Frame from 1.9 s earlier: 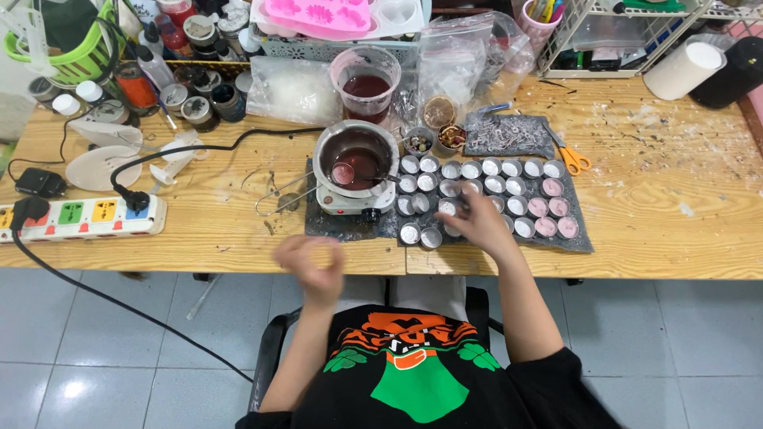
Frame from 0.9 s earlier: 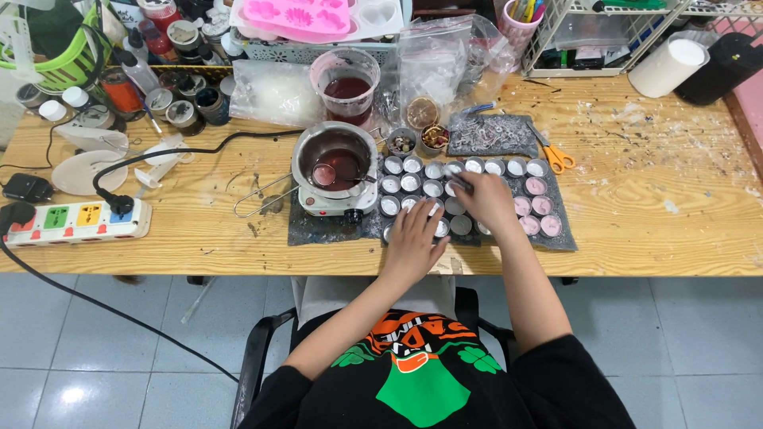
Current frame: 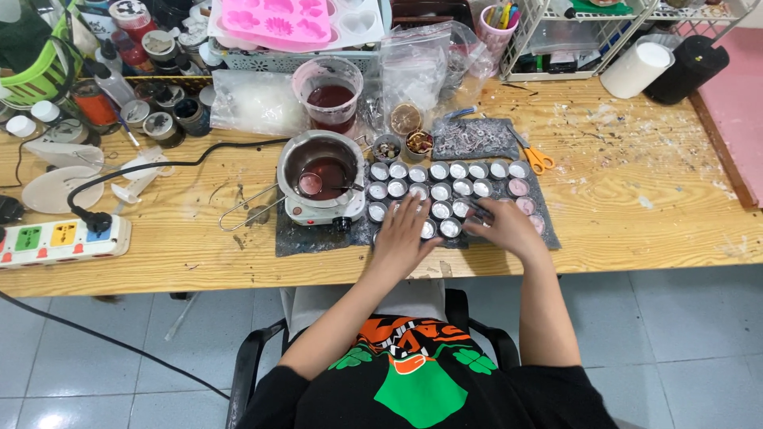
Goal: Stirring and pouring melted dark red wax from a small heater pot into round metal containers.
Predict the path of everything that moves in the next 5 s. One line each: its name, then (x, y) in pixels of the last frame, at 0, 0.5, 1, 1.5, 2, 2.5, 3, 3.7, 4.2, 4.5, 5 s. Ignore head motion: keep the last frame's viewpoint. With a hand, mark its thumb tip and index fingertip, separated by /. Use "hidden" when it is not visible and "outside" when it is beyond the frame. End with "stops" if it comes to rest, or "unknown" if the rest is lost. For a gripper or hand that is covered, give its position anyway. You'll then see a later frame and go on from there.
metal tweezers: (477, 211) (477, 218) (417, 179) (326, 173) (338, 166) (351, 171) (328, 161) (373, 173) (371, 171) (372, 171) (376, 174)
round metal tealight tin: (310, 184) (310, 184) (310, 184) (315, 186) (328, 175) (345, 181) (337, 174) (349, 174) stops
left hand: (439, 240)/(424, 201) (428, 236)/(418, 204) (364, 250)/(365, 228) (262, 210)/(242, 188) (272, 212)/(258, 190) stops
right hand: (466, 229)/(474, 219) (454, 229)/(464, 224) (410, 187)/(409, 168) (335, 178)/(338, 169) (349, 164)/(353, 157) (357, 166)/(361, 157) (333, 162)/(339, 155) (385, 180)/(384, 174) (383, 179)/(381, 170) (388, 179)/(387, 171) (391, 180)/(388, 172)

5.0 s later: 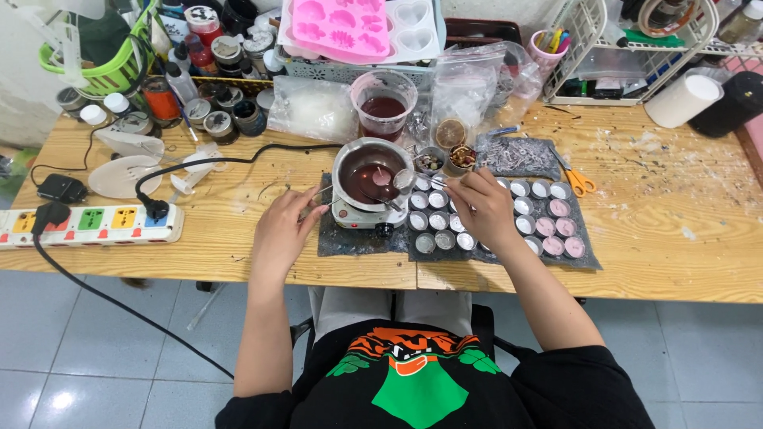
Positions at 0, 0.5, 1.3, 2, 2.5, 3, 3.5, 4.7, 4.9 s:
metal tweezers: (435, 181) (436, 178) (576, 180) (567, 194) (567, 201) (565, 203) (563, 204) (513, 222) (508, 220)
round metal tealight tin: (404, 179) (407, 177) (554, 182) (551, 206) (548, 204) (551, 202) (544, 206) (539, 206) (538, 206)
left hand: (326, 210)/(318, 188) (328, 210)/(320, 188) (380, 211)/(376, 190) (440, 240)/(449, 225) (346, 228)/(303, 179) (298, 210)/(286, 177) (280, 153)/(293, 134) (315, 205)/(301, 197) (320, 214)/(304, 197)
right hand: (449, 188)/(448, 180) (450, 187)/(450, 180) (593, 189)/(597, 187) (582, 200)/(584, 198) (575, 205)/(580, 204) (575, 209)/(580, 208) (560, 210)/(567, 206) (495, 213)/(505, 205) (425, 218)/(432, 188)

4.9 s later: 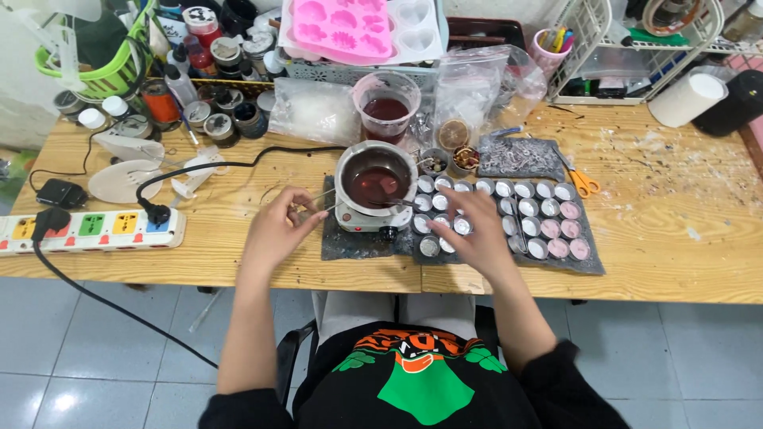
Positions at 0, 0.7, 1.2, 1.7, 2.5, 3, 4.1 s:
metal spoon: (402, 201) (401, 194) (394, 167) (387, 180) (381, 184) (394, 170) (399, 175)
left hand: (325, 218)/(310, 201) (321, 222)/(324, 217) stops
right hand: (432, 221)/(439, 191) (417, 180)/(409, 181) (414, 175)/(409, 170) (402, 185)/(397, 179) (388, 199)/(383, 189) (404, 155)/(405, 159) (409, 166)/(409, 165)

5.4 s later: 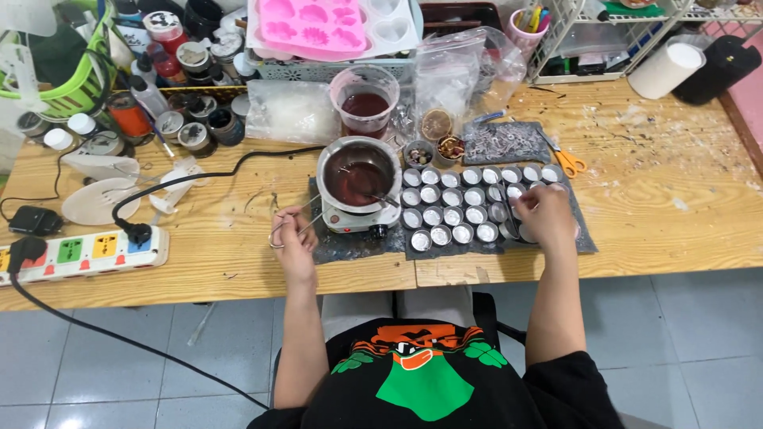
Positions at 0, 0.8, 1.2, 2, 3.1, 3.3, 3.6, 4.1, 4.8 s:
metal tweezers: (508, 206) (442, 170) (348, 169) (369, 151) (546, 156) (560, 154) (595, 168) (587, 206) (423, 159)
pink tealight candle: (537, 208) (537, 208) (537, 208) (537, 208) (537, 208) (537, 208) (537, 208) (537, 208) (385, 164)
right hand: (516, 196)/(527, 196) (445, 171)/(446, 155) (366, 170)/(370, 161) (383, 149)/(392, 149) (533, 156)/(540, 155) (543, 157)/(552, 156) (572, 166)/(576, 160) (580, 196)/(587, 199) (418, 153)/(422, 145)

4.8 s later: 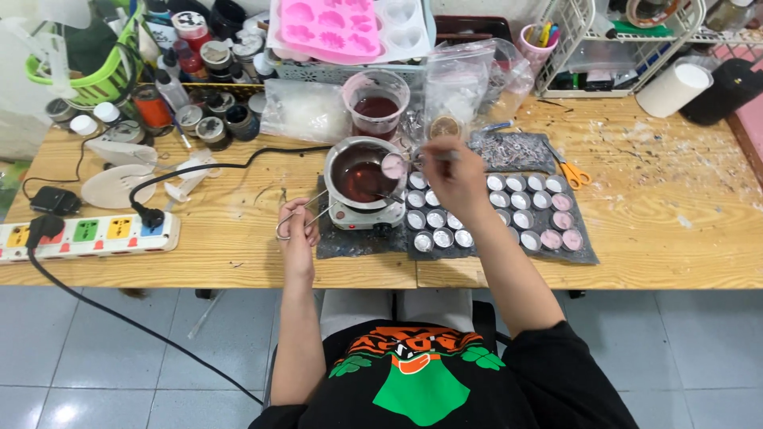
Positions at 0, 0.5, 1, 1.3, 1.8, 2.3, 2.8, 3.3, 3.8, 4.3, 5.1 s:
metal tweezers: (429, 157) (467, 169) (585, 225) (560, 237) (535, 230) (545, 220) (559, 228) (610, 203) (578, 197) (581, 220) (581, 220)
pink tealight candle: (393, 166) (374, 169) stops
left hand: (300, 208)/(307, 202) (333, 232)/(328, 222) (479, 272)/(479, 254) (514, 272)/(515, 242) (514, 267)/(510, 235) (526, 248)/(513, 217) (526, 258)/(526, 242) (515, 261)/(513, 258) (515, 260)/(508, 262) (513, 261)/(502, 264) (347, 232)/(344, 216)
right hand: (426, 154)/(430, 146) (456, 171)/(464, 165) (578, 229)/(588, 222) (553, 236)/(557, 227) (534, 235)/(535, 226) (550, 229)/(552, 218) (547, 233)/(556, 224) (600, 216)/(609, 212) (582, 216)/(589, 214) (539, 236)/(539, 228) (401, 217)/(401, 188)

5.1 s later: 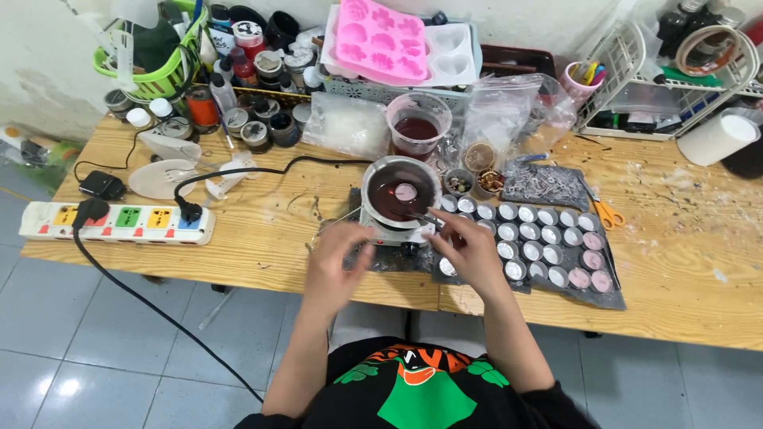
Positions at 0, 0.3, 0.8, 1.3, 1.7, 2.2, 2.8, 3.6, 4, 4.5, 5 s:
metal spoon: (426, 217) (423, 200) (427, 199) (400, 183) (408, 182) (417, 172) (412, 188) (409, 176) (407, 180) (409, 187) (406, 191)
pink tealight candle: (405, 192) (405, 192) (388, 191) (383, 192) (392, 186) (387, 190) (386, 193) (383, 200) (384, 201) hidden hidden
left hand: (374, 248)/(373, 231) (338, 230)/(315, 211) (329, 215)/(334, 208) stops
right hand: (426, 238)/(430, 209) (436, 193)/(430, 192) (462, 181)/(446, 187) (421, 192)/(417, 186) (421, 192)/(417, 187) (445, 182)/(440, 179) (428, 171)/(432, 174) (430, 161)/(427, 163) (425, 154)/(421, 162) (424, 196)/(420, 191) (419, 203)/(415, 195)

